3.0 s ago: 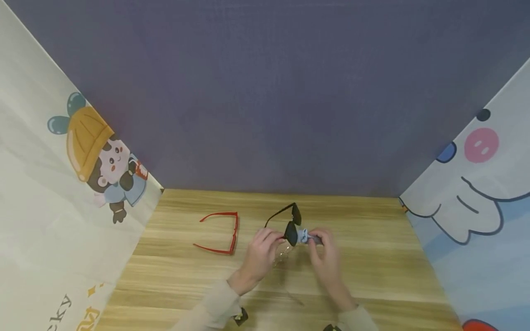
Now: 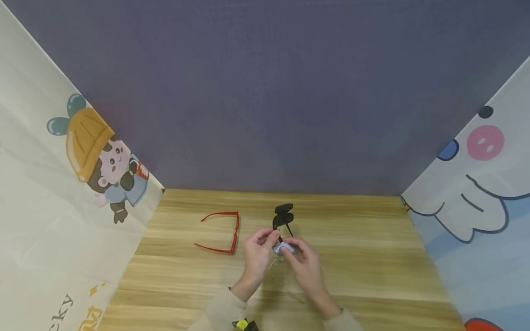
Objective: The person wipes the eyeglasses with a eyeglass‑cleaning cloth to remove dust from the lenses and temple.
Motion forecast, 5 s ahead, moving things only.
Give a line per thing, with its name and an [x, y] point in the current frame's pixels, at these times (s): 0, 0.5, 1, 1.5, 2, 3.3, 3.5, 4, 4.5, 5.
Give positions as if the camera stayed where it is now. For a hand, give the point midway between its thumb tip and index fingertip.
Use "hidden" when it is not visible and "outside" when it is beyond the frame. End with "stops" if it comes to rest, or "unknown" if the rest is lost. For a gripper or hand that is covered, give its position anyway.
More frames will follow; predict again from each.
black sunglasses: [283, 216] [282, 216] [277, 217] [281, 219] [283, 220] [262, 220] [268, 222] [284, 232] [292, 240] [290, 235]
light blue cleaning cloth: [284, 248] [285, 252] [288, 263] [285, 250] [285, 250] [288, 251] [296, 238] [298, 234] [289, 236] [286, 253]
left hand: [281, 234] [279, 232] [275, 231] [281, 236] [283, 237] [260, 228] [262, 232] [273, 245] [282, 256] [280, 253]
right hand: [284, 247] [286, 253] [287, 264] [284, 250] [285, 250] [292, 252] [301, 239] [302, 234] [303, 235] [293, 249]

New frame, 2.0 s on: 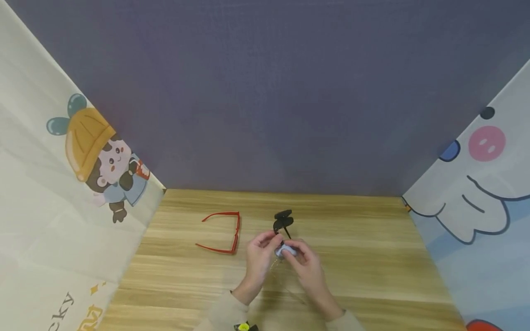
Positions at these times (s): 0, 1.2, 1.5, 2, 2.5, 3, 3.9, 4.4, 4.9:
black sunglasses: [283, 221] [262, 220] [268, 222] [284, 233] [292, 241] [290, 236] [297, 244] [297, 244] [291, 238]
light blue cleaning cloth: [286, 251] [288, 251] [296, 239] [299, 234] [289, 236] [287, 253] [292, 237] [290, 252] [285, 266]
left hand: [283, 237] [260, 228] [262, 232] [273, 245] [282, 257] [280, 254] [284, 259] [287, 258] [282, 251]
right hand: [285, 250] [293, 253] [302, 240] [302, 234] [303, 235] [293, 249] [305, 241] [301, 248] [289, 263]

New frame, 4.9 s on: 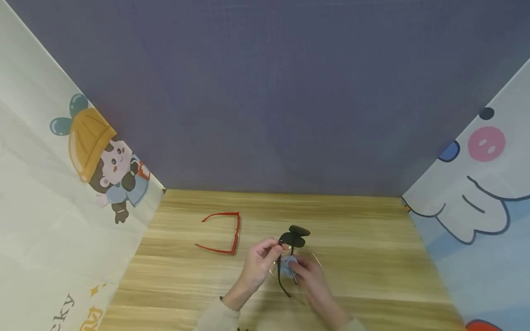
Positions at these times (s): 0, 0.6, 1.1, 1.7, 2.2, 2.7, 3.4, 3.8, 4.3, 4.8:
black sunglasses: [295, 238] [297, 241] [299, 243] [295, 236] [298, 232] [288, 216] [283, 222] stops
light blue cleaning cloth: [288, 266] [295, 251] [293, 259] [291, 269] [299, 263] [315, 258] stops
left hand: [287, 251] [286, 254] [287, 255] [283, 249] [285, 246] [285, 232] [283, 243] [281, 248] [285, 245] [289, 269]
right hand: [292, 263] [303, 245] [307, 245] [297, 266] [306, 260] [324, 254] stops

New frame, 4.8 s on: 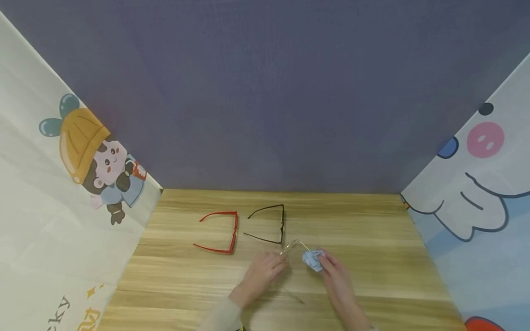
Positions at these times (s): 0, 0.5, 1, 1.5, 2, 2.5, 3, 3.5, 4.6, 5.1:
light blue cleaning cloth: [313, 260] [313, 261] [312, 261] [312, 261] [315, 258] [309, 257] [301, 260] [285, 264] [285, 249] [283, 249]
gold wire-frame eyeglasses: [282, 253] [282, 253] [282, 253] [284, 254] [290, 257] [293, 260] [289, 257] [290, 251] [294, 238] [291, 240]
left hand: [287, 268] [283, 278] [274, 282] [272, 281] [276, 280] [279, 280] [282, 278] [284, 277] [284, 260] [282, 260]
right hand: [322, 256] [322, 257] [321, 257] [321, 258] [325, 254] [316, 257] [302, 260] [284, 267] [286, 251] [283, 252]

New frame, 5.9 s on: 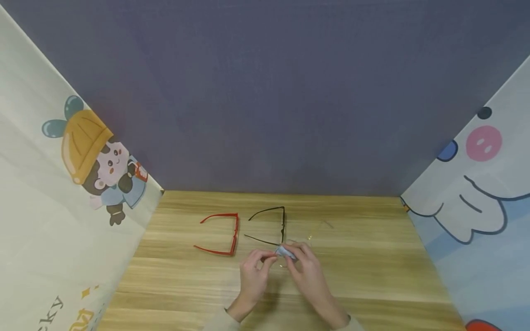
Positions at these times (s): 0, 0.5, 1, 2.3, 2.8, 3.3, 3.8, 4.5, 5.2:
light blue cleaning cloth: [285, 252] [284, 259] [284, 252] [285, 256] [302, 245] [305, 249] [298, 248] [298, 246] [305, 241]
left hand: [278, 260] [276, 259] [279, 260] [277, 258] [273, 259] [272, 259] [276, 263] [283, 271] [286, 278]
right hand: [287, 254] [284, 260] [284, 253] [284, 256] [300, 246] [303, 249] [301, 249] [300, 248] [305, 242]

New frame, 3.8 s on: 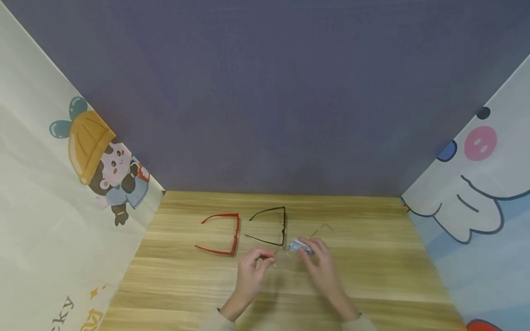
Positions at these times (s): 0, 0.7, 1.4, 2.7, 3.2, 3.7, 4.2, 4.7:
left hand: [277, 261] [285, 269] [288, 276] [290, 279] [290, 278] [289, 279] [289, 280] [290, 273]

